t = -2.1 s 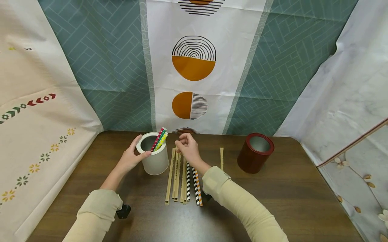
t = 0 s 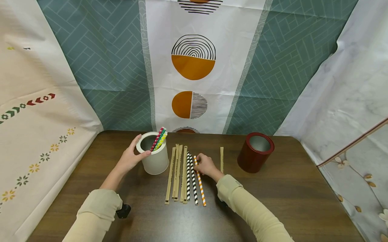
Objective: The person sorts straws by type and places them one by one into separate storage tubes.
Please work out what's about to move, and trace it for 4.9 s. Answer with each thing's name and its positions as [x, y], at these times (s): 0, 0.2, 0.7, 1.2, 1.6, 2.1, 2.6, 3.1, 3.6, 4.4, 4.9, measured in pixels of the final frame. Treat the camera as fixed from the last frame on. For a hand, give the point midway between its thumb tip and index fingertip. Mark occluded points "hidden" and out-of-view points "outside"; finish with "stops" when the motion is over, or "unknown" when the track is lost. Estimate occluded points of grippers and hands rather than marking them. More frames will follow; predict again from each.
orange and white striped straw: [199, 180] [202, 180] [203, 180] [203, 177] [201, 170] [196, 155] [188, 137] [181, 125] [172, 131] [167, 137] [166, 139]
right hand: [193, 165] [194, 165] [195, 165] [197, 160] [196, 151] [195, 137] [193, 121] [189, 114] [178, 122] [169, 133] [167, 137]

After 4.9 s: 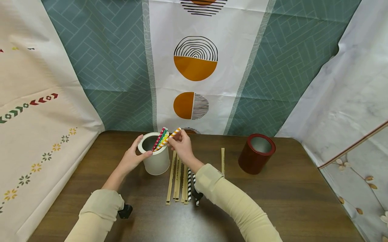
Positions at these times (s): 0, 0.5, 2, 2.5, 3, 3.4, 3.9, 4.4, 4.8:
black and white striped straw: [195, 182] [195, 182] [194, 180] [197, 180] [198, 180] [200, 180] [200, 175] [195, 161] [190, 144]
right hand: [168, 138] [174, 143] [189, 164] [190, 165] [192, 166] [194, 166] [198, 160] [197, 146] [196, 131]

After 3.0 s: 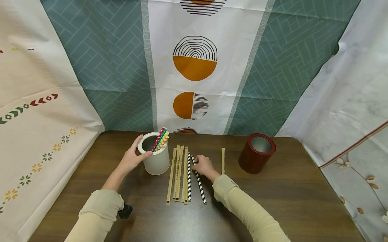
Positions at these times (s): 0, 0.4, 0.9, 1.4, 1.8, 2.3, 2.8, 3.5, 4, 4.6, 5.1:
black and white striped straw: [198, 179] [200, 180] [200, 175] [195, 161] [189, 144] [182, 129] [173, 132] [167, 137] [163, 141] stops
right hand: [192, 166] [194, 166] [198, 160] [197, 146] [196, 131] [191, 120] [179, 125] [168, 135] [168, 139] [177, 141] [182, 151]

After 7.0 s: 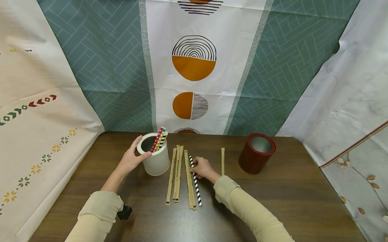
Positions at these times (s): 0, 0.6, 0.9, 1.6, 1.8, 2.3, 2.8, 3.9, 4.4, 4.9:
black and white striped straw: [195, 181] [197, 182] [198, 182] [194, 164] [191, 157] [187, 135] [177, 126] [167, 138] [163, 142] [163, 142]
right hand: [189, 168] [192, 169] [193, 168] [193, 149] [192, 142] [194, 123] [183, 119] [167, 138] [165, 142] [179, 145]

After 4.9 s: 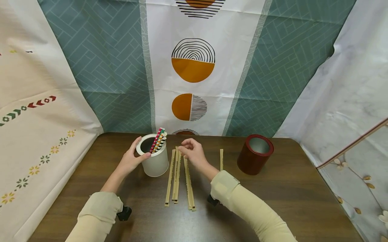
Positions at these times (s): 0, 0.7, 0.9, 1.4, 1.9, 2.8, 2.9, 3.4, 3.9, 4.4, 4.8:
right hand: [178, 146] [207, 146] [217, 145] [243, 142] [258, 143] [265, 147] stops

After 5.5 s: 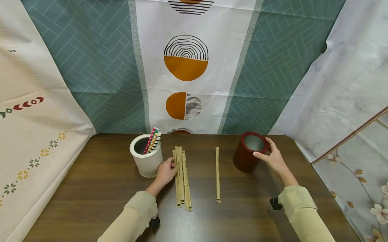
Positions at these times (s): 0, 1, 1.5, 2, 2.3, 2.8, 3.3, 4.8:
straw in brown paper wrapper: [176, 177] [176, 178] [176, 179] [177, 178] [179, 179] [188, 168] [199, 151] [233, 127]
left hand: [174, 164] [175, 162] [174, 164] [178, 164] [180, 162] [186, 150] [193, 136] [223, 120]

